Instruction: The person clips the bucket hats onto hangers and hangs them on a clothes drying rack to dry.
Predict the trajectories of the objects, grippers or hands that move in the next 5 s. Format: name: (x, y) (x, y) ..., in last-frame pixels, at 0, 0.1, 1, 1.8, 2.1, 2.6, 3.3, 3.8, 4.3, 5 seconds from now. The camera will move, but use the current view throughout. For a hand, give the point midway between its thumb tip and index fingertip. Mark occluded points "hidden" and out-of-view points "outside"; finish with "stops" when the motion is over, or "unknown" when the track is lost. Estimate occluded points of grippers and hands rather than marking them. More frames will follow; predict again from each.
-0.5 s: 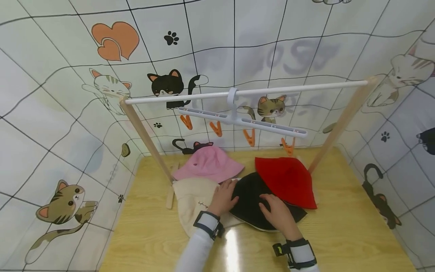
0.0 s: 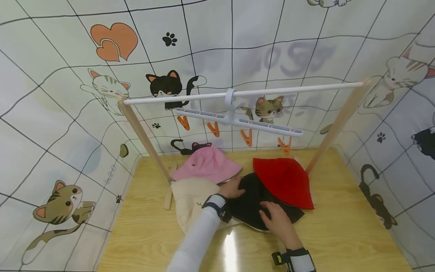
black bucket hat: (254, 200) (254, 200) (256, 202) (245, 197) (239, 192) (229, 185) (213, 170) (202, 167) (190, 165) (185, 167)
left hand: (246, 183) (246, 180) (250, 175) (239, 174) (235, 169) (222, 163) (206, 152) (194, 152) (182, 153) (174, 157)
right hand: (263, 209) (262, 211) (268, 217) (269, 210) (266, 208) (263, 206) (255, 199) (238, 185) (209, 162) (193, 130)

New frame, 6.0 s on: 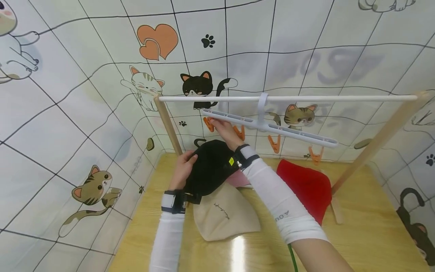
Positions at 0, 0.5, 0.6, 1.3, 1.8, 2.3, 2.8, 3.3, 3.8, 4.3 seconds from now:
white hanger with orange clips: (261, 125) (260, 126) (260, 126) (262, 127) (260, 127) (260, 127) (263, 127) (262, 126) (266, 126) (234, 121)
right hand: (212, 118) (208, 118) (207, 118) (205, 124) (204, 127) (206, 127) (210, 127) (211, 127) (220, 133) (229, 151)

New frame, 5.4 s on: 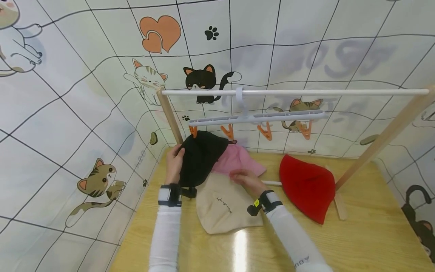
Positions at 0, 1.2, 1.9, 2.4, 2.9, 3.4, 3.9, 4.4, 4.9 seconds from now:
left hand: (186, 147) (183, 153) (186, 151) (208, 167) (214, 196) (215, 211) (212, 217) (210, 222) (209, 225)
right hand: (235, 176) (239, 185) (242, 188) (243, 190) (247, 190) (248, 190) (250, 191) stops

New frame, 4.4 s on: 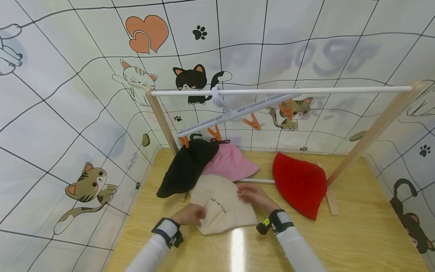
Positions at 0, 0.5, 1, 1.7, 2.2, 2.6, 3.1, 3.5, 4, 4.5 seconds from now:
cream bucket hat: (220, 204) (220, 204) (220, 204) (223, 198) (227, 190) (230, 187) (224, 183) (222, 179) (215, 175) (214, 174)
left hand: (204, 223) (203, 225) (204, 225) (212, 216) (213, 198) (211, 183) (212, 170) (214, 165) (214, 159) (216, 154)
right hand: (244, 191) (244, 192) (244, 192) (249, 189) (252, 181) (251, 175) (251, 171) (245, 162) (230, 134) (219, 124)

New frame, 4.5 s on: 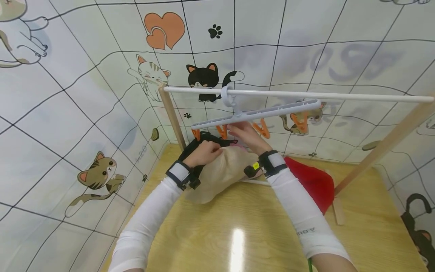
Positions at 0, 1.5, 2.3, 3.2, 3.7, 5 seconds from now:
cream bucket hat: (220, 173) (220, 170) (223, 169) (226, 163) stops
left hand: (223, 153) (223, 146) (225, 145) (217, 157) (212, 165) (206, 205)
right hand: (229, 123) (226, 125) (229, 126) (255, 154) (260, 166) (264, 174)

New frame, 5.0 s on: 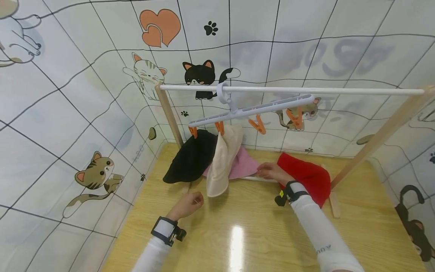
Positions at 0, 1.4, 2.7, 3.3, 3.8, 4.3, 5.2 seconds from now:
pink bucket hat: (241, 165) (240, 162) (257, 167) (257, 168) (262, 170) (266, 174) (270, 174)
left hand: (205, 203) (216, 199) (218, 200) (209, 190) (209, 187) (210, 190) (212, 193)
right hand: (262, 171) (259, 166) (276, 178) (277, 180) (283, 183) (291, 191) (284, 163)

